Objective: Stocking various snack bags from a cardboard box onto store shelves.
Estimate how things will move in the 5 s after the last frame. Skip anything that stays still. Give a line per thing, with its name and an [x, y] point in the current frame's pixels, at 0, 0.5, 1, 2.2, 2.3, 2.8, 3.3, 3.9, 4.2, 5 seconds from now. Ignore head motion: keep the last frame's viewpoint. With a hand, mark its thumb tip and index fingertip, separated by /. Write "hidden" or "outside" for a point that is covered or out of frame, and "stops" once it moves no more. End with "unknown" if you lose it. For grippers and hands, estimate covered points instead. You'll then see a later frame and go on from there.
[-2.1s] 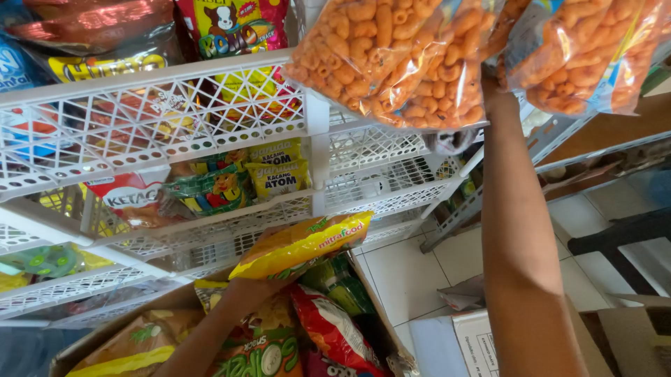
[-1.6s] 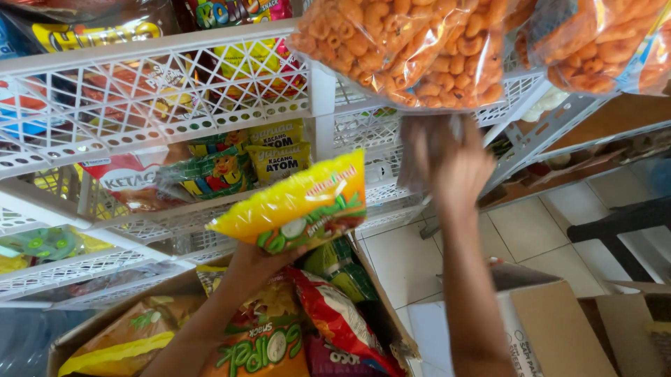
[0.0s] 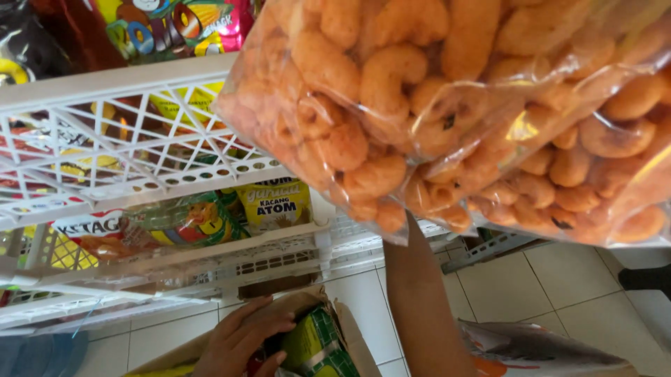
red-and-white checked cloth: hidden hidden [344, 223] outside outside outside outside outside outside outside
red Ketagi snack bag: outside outside outside outside outside [387, 319] [370, 302] [392, 353] outside [334, 301]
left hand: [285, 350]/[286, 324] [284, 345]/[284, 326] [285, 348]/[291, 321] outside/[287, 365] outside/[310, 356] outside/[371, 358] outside/[356, 353] outside/[361, 362] outside outside/[305, 335]
right hand: [377, 153]/[373, 141] [385, 168]/[388, 150] [371, 180]/[381, 156] outside outside outside outside outside outside outside

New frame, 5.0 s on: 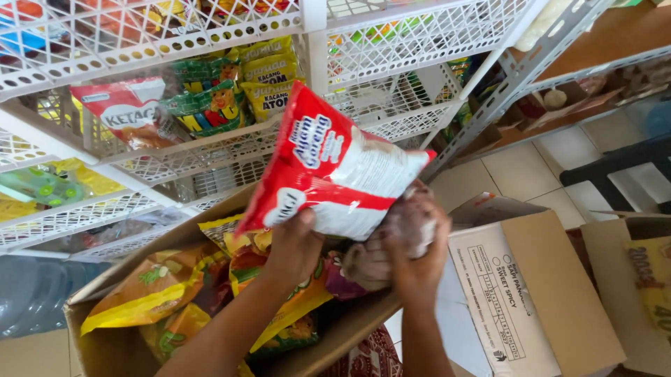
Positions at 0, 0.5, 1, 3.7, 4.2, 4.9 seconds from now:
red-and-white checked cloth: [393, 239] [416, 231] [435, 295] hidden hidden [416, 182]
red Ketagi snack bag: [330, 168] [362, 189] [428, 242] hidden hidden hidden
open cardboard box of snacks: [241, 288] [241, 288] [241, 288] [241, 288] [241, 288] [292, 233]
left hand: [310, 213]/[312, 182] [334, 232]/[328, 164] [383, 282]/[398, 213] unknown
right hand: [383, 229]/[421, 199] [376, 238]/[400, 224] [439, 273]/[445, 246] [420, 108]/[423, 99] [392, 87]/[394, 78] [421, 160]/[419, 146]

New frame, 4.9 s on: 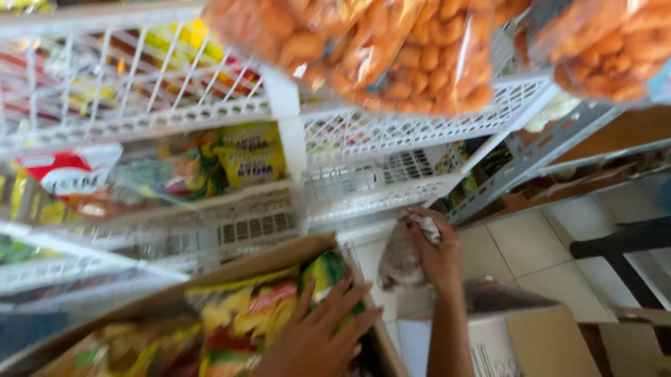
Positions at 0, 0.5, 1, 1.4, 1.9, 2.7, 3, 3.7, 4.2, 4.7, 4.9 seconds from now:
red-and-white checked cloth: [407, 251] [414, 355] outside [352, 241] [428, 247] [251, 349] [343, 267] [361, 294] [382, 329] [372, 358] [371, 332]
yellow-orange Golpek snack bag: [246, 319] [246, 319] [291, 341] [277, 329] [298, 238] [289, 256] [275, 265] [284, 252] [280, 238] [287, 262] [311, 281]
open cardboard box of snacks: [231, 330] outside outside stops
left hand: [359, 350]/[375, 308] [289, 337]/[311, 282] [281, 331]/[269, 301] outside/[251, 304] [199, 324]/[198, 256] [241, 326]/[259, 309] [245, 325]/[261, 301] [253, 336]/[260, 304] [215, 312]/[235, 274] [269, 363]/[244, 328] outside/[249, 285]
right hand: [416, 226]/[414, 211] [390, 370]/[404, 313] [418, 357]/[435, 294] [323, 274]/[328, 226] [429, 287]/[425, 241] outside/[215, 353] [323, 290]/[297, 263] [355, 269]/[357, 237] [363, 304]/[362, 252] [357, 348]/[348, 296] [358, 350]/[368, 292]

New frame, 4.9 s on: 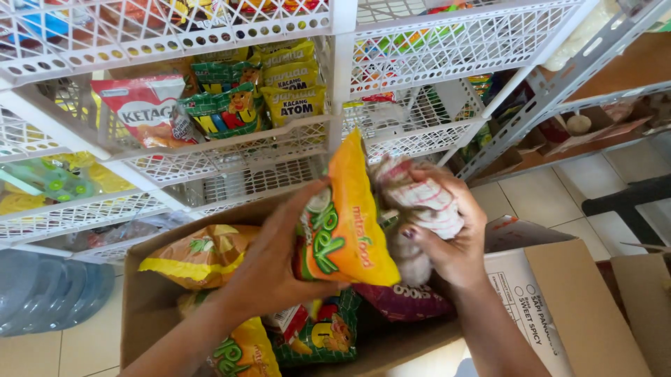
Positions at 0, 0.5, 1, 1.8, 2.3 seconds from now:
red-and-white checked cloth: [417, 215] [334, 238] [328, 258] [405, 230] [436, 202]
yellow-orange Golpek snack bag: [341, 220] [291, 226] [242, 206] [291, 156] [311, 171]
left hand: [343, 284]/[316, 178] [258, 211]/[321, 215] [212, 199]/[260, 173] [291, 210]/[255, 160] [305, 228]/[256, 158]
right hand: [406, 233]/[414, 181] [313, 295]/[296, 266] [304, 336]/[302, 269] [395, 219]/[392, 189] [411, 221]/[432, 172]

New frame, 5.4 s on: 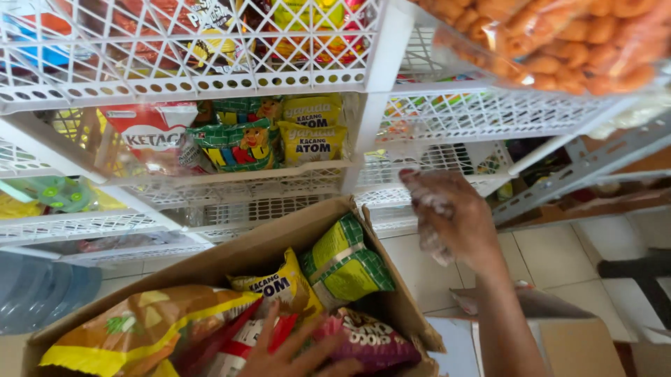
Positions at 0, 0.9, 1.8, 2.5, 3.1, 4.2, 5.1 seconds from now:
red-and-white checked cloth: [432, 215] [473, 292] [297, 257] [358, 268] [347, 308] [340, 276] [330, 333]
green Miki snack bag: [346, 262] [350, 258] [261, 279] [260, 260] [240, 248] [253, 261] [230, 255]
left hand: [322, 370]/[341, 349] [318, 347]/[298, 255] [236, 265]/[273, 253] [221, 295]/[224, 235] [198, 290]/[230, 249] [233, 286]/[249, 255] [181, 271]/[203, 243]
right hand: [426, 210]/[414, 185] [398, 273]/[408, 270] [294, 273]/[275, 222] [337, 275]/[330, 227] [328, 330]/[331, 265] [321, 291]/[329, 225] [316, 335]/[318, 294]

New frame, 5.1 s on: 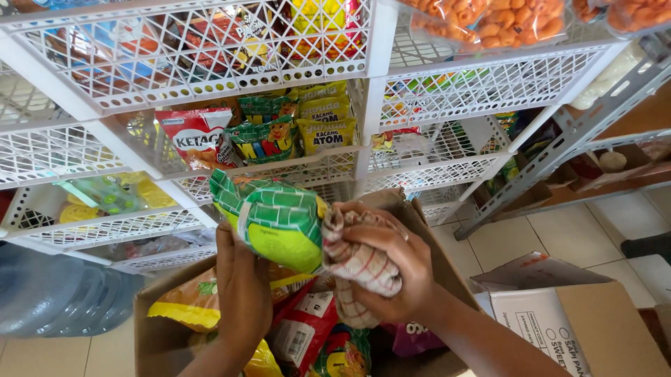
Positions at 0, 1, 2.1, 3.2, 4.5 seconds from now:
red-and-white checked cloth: [362, 262] [430, 311] [408, 154] [421, 162] [375, 231]
green Miki snack bag: [273, 220] [320, 295] [383, 161] [375, 168] [386, 155]
left hand: [235, 234]/[247, 216] [280, 244]/[284, 208] [313, 286]/[315, 254] [306, 294]/[309, 272] [291, 266]/[302, 241]
right hand: [350, 270]/[350, 227] [391, 331]/[342, 237] [407, 160]/[399, 158] [400, 138]/[404, 131] [337, 258]/[314, 242]

